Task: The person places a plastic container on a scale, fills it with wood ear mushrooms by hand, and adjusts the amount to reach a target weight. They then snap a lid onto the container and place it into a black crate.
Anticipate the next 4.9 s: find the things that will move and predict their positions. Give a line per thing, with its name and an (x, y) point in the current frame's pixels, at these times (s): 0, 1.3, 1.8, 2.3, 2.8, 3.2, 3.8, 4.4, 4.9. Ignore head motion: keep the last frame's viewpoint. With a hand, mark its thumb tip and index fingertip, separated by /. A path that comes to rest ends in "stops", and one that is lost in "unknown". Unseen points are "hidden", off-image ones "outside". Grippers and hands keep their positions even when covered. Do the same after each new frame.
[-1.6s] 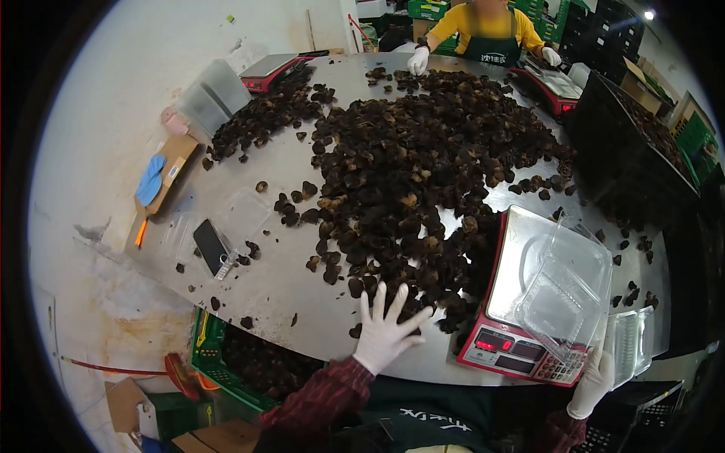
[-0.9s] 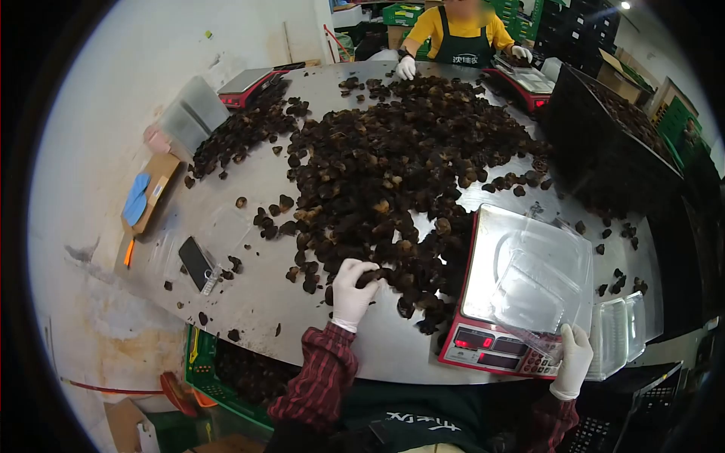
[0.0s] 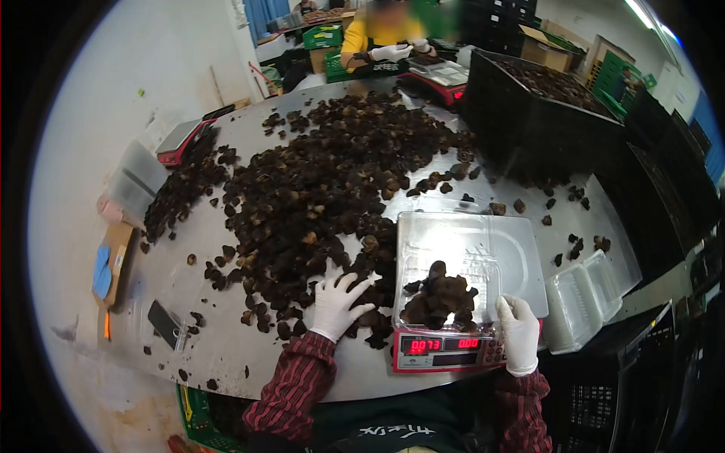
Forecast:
clear plastic clamshell container: (447, 268) (450, 270) (450, 270) (450, 270) (450, 270) (457, 258) (450, 292) (700, 351) hidden
handful of wood ear mushrooms: (438, 300) (438, 300) (438, 300) (438, 300) (438, 300) (450, 294) (447, 291) (698, 348) hidden
left hand: (369, 305)/(367, 281) (424, 296)/(425, 251) (386, 287)/(388, 257) (356, 313)/(362, 303) (456, 294)/(480, 276) (409, 230)/(403, 195) (401, 328)/(394, 301) (429, 349)/(428, 332) unknown
right hand: (500, 301)/(500, 300) (518, 300)/(520, 290) (532, 299)/(531, 287) (522, 315)/(520, 306) (511, 318)/(512, 312) (506, 314)/(490, 338) (493, 327)/(486, 336) (685, 385)/(682, 393) unknown

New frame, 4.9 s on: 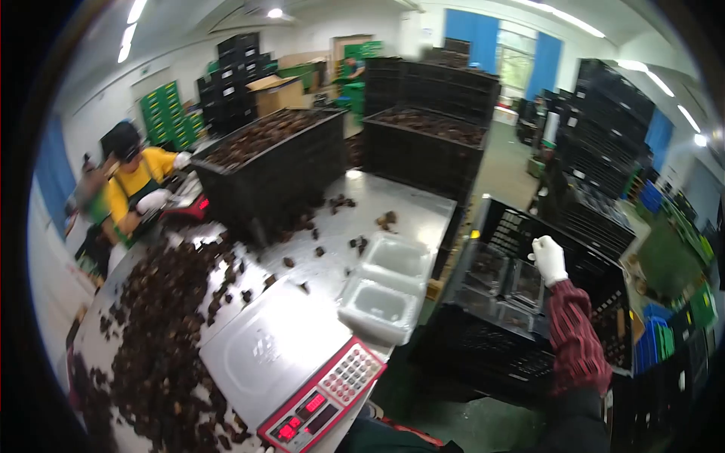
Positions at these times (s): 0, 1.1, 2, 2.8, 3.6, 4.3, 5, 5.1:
clear plastic clamshell container: hidden (374, 285) (323, 294) (280, 352) (281, 348) stops

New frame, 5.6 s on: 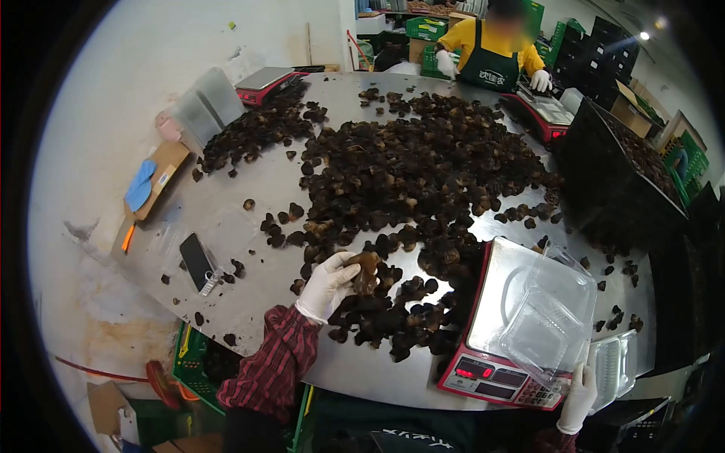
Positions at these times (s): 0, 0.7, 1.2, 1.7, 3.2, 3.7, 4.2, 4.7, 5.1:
clear plastic clamshell container: (547, 317) (549, 319) (547, 319) (539, 304) (525, 302) (522, 302) (524, 304) (518, 298) (521, 300)
handful of wood ear mushrooms: hidden (366, 315) (387, 309) (432, 290) (517, 328) stops
left hand: (356, 267)/(363, 255) (274, 328)/(266, 299) (393, 326)/(395, 302) (434, 300)/(445, 280) (328, 321)/(332, 301) (324, 343)/(325, 317) (397, 290)/(401, 271) (529, 327)/(535, 308) (484, 305)/(499, 279)
right hand: (580, 364)/(574, 371) (580, 364)/(574, 368) (567, 368)/(563, 371) (565, 361)/(556, 364) (575, 365)/(565, 364) (578, 360)/(568, 359) (563, 362)/(557, 362) (552, 347)/(546, 352) (558, 346)/(551, 347)

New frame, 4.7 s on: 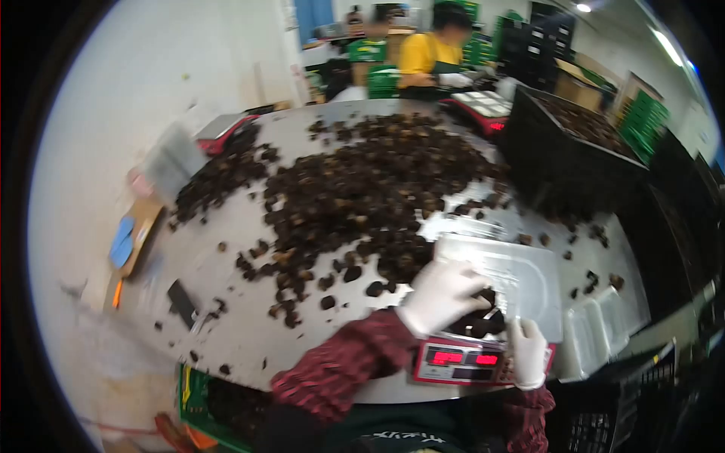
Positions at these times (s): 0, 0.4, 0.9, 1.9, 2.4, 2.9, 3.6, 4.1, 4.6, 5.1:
left hand: (476, 303)/(478, 285) (427, 292)/(434, 266) (302, 284)/(302, 279) (408, 290)/(413, 269) (349, 298)/(350, 291) (505, 314)/(515, 302) (380, 318)/(385, 310) (347, 312)/(351, 303) (358, 315)/(362, 307) (358, 305)/(362, 294)
right hand: (512, 320)/(509, 326) (520, 318)/(515, 321) (534, 327)/(530, 330) (533, 329)/(527, 330) (536, 328)/(529, 331) (535, 332)/(530, 329) (500, 333)/(504, 333) (538, 318)/(539, 314) (522, 294)/(523, 291) (528, 296)/(528, 292)

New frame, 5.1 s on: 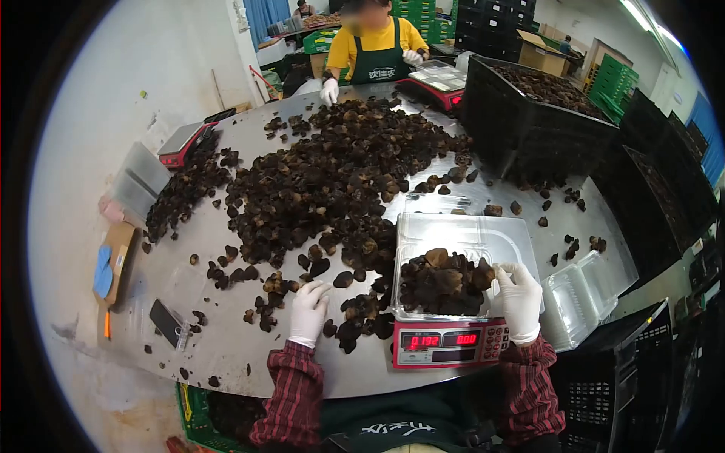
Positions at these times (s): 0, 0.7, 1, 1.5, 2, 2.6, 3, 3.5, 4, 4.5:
clear plastic clamshell container: (442, 258) (442, 258) (442, 258) (442, 258) (442, 258) (442, 258) (442, 258) (442, 258) (442, 250) (435, 286)
small brown wood ear mushroom: (483, 275) (495, 268) (507, 270) (484, 315) hidden hidden hidden hidden hidden hidden
left hand: (327, 299)/(329, 287) (341, 291)/(343, 281) (386, 267)/(390, 252) (477, 331)/(487, 296) (253, 406)/(250, 392) (290, 284)/(293, 273) (359, 321)/(360, 309) (428, 269)/(432, 252) (409, 218)/(404, 186) (400, 317)/(396, 281)
right hand: (499, 270)/(499, 266) (502, 257)/(503, 266) (523, 260)/(516, 270) (499, 294)/(488, 308) (522, 305)/(510, 324) (550, 314)/(535, 327) (538, 310)/(524, 322) (525, 310)/(511, 323) (529, 294)/(512, 312) (487, 312)/(479, 319)

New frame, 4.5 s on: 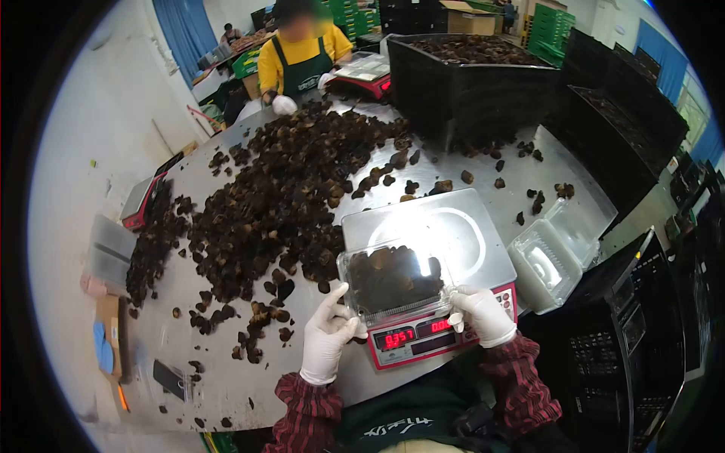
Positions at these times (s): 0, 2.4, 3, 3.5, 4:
clear plastic clamshell container: (394, 281) (621, 387) hidden hidden hidden
left hand: (359, 322)/(348, 288) (330, 340)/(331, 330) (314, 304)/(311, 288) (314, 318)/(314, 294) (288, 228)/(278, 212)
right hand: (450, 295)/(443, 304) (633, 384)/(632, 387) (664, 305)/(658, 309) (546, 259)/(554, 265) (553, 269)/(551, 258)

